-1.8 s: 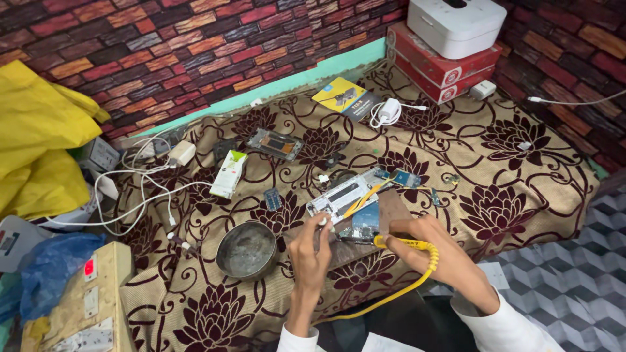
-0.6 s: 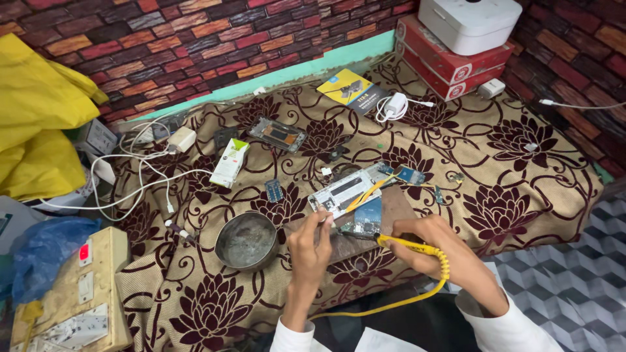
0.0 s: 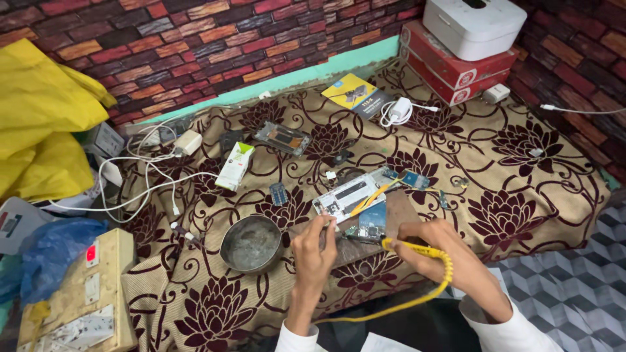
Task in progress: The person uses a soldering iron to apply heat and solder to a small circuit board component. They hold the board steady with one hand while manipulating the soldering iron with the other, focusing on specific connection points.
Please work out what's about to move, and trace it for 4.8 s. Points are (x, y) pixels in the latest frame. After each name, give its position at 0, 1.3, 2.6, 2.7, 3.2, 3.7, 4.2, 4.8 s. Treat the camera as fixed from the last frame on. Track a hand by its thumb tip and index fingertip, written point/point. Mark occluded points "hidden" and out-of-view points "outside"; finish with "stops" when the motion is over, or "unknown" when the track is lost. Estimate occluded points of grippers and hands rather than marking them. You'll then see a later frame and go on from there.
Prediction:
right hand: (397, 248)/(404, 238) (398, 246)/(404, 233) (408, 237)/(411, 239) (407, 240)/(410, 242) (399, 245)/(407, 246) (399, 242)/(410, 245) (400, 243)/(409, 245) (401, 249)/(400, 240)

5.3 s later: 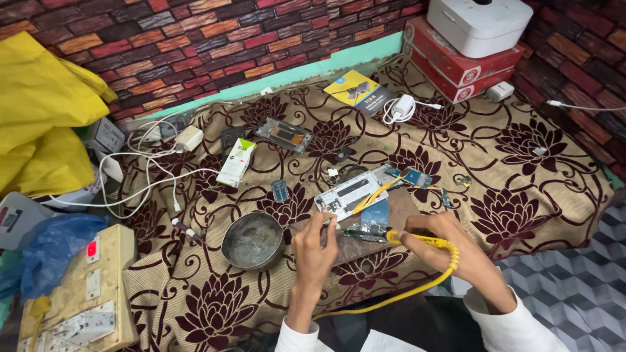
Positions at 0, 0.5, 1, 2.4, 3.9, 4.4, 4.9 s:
yellow soldering iron: (401, 237) (398, 240) (397, 239) (420, 228) stops
right hand: (401, 238)/(407, 237) (403, 249)/(407, 232) (399, 246)/(403, 239) (424, 231)/(430, 233) (423, 230)/(426, 231) (423, 234)/(426, 232) (421, 227)/(425, 222)

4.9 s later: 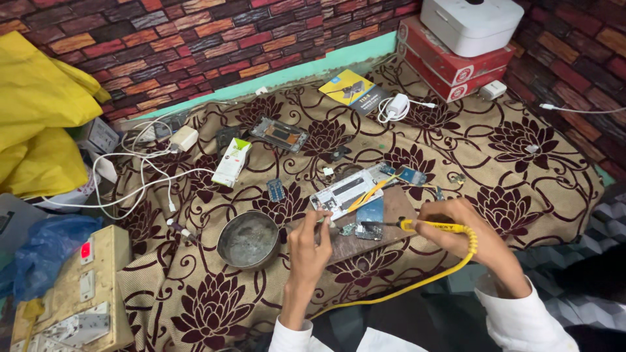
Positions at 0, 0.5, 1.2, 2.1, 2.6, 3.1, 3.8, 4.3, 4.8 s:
right hand: (416, 225)/(420, 221) (417, 226)/(422, 224) (419, 222)/(425, 224) (422, 216)/(426, 223) (413, 223)/(416, 229) stops

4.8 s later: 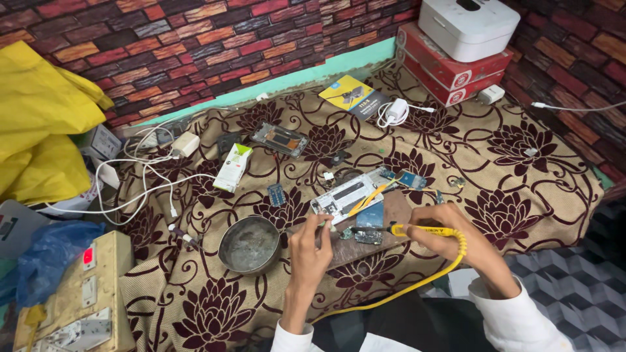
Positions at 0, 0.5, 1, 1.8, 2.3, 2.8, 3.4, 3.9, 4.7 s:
right hand: (408, 232)/(413, 233) (408, 233)/(412, 230) (407, 236)/(413, 238) (407, 237)/(411, 238) (412, 234)/(417, 234) (418, 233)/(421, 232) (416, 233)/(419, 226) (416, 233)/(421, 223) (417, 234)/(423, 233)

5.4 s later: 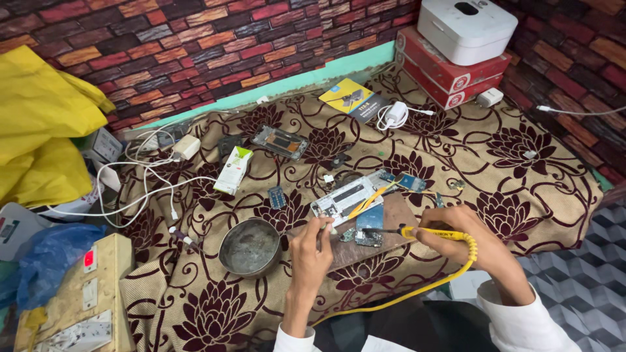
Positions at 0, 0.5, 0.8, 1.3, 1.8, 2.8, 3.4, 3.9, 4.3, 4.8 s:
right hand: (418, 235)/(422, 228) (418, 235)/(420, 229) (418, 237)/(421, 227) (419, 235)/(422, 236) (405, 236)/(412, 238) (405, 237)/(408, 238) (407, 242)/(415, 244) (408, 240)/(417, 244) stops

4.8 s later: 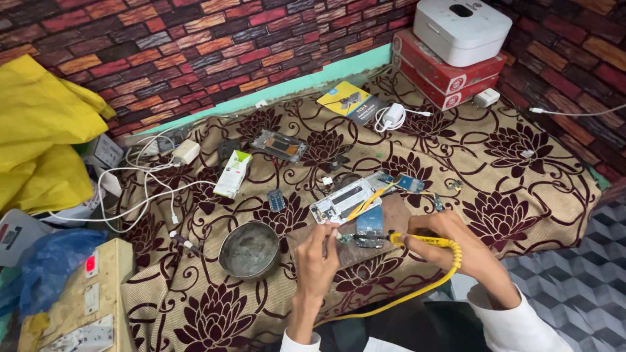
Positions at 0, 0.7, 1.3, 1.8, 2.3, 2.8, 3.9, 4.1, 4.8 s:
right hand: (407, 241)/(417, 244) (405, 240)/(416, 242) (405, 241)/(416, 243) (405, 242)/(415, 243) (403, 247)/(409, 245) (406, 248)/(405, 238) (408, 246)/(403, 233) (413, 239)/(412, 231) (412, 237)/(418, 235)

